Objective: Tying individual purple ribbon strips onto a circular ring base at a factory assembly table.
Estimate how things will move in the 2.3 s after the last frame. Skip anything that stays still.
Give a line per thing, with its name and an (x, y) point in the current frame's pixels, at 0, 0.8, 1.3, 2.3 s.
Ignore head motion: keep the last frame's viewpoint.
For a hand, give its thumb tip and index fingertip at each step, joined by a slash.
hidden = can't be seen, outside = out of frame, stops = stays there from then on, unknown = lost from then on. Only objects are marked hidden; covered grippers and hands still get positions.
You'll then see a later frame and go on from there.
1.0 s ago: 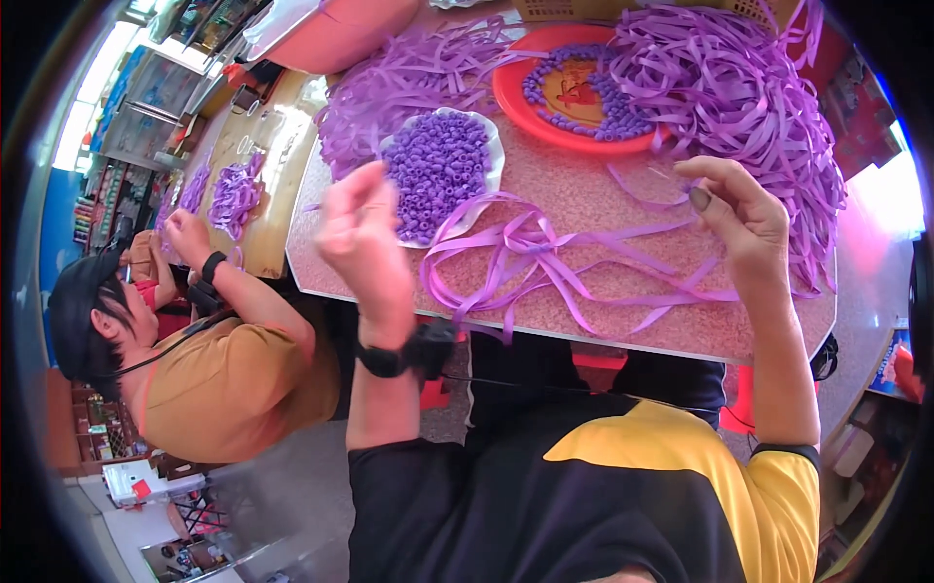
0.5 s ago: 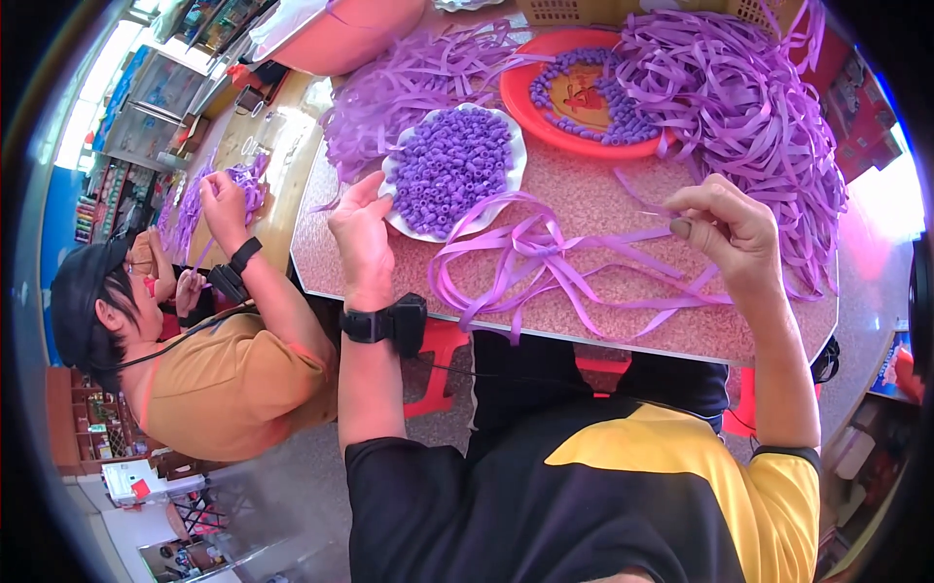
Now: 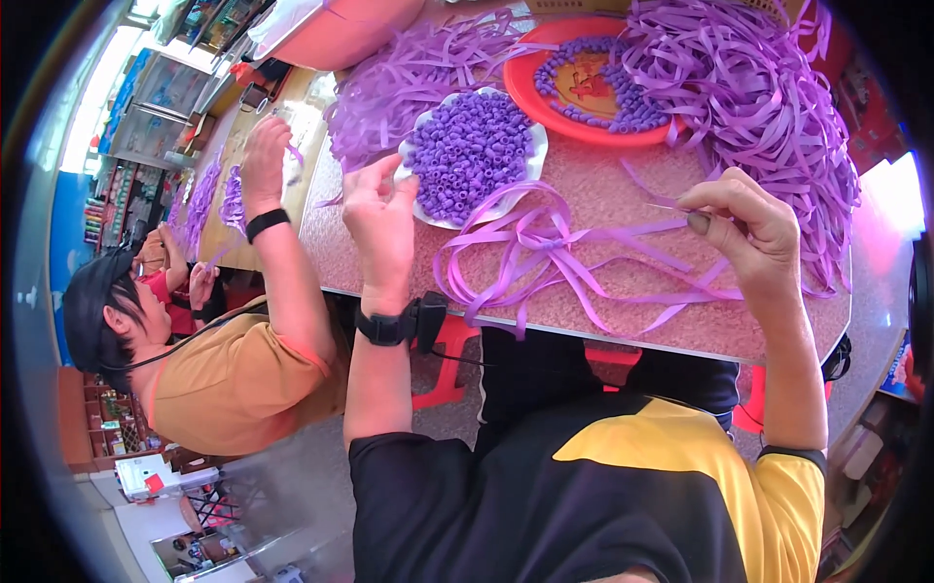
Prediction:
thin metal needle: (667, 208) (669, 213) (662, 211) (636, 224)
small purple bead: hidden hidden (445, 190) (609, 224)
left hand: (415, 182)/(404, 161) (467, 189)/(471, 174) (472, 183)/(472, 176) (601, 228)/(604, 217)
right hand: (693, 224)/(689, 207) (693, 226)/(693, 211) (698, 225)/(695, 209) (682, 232)/(671, 219)

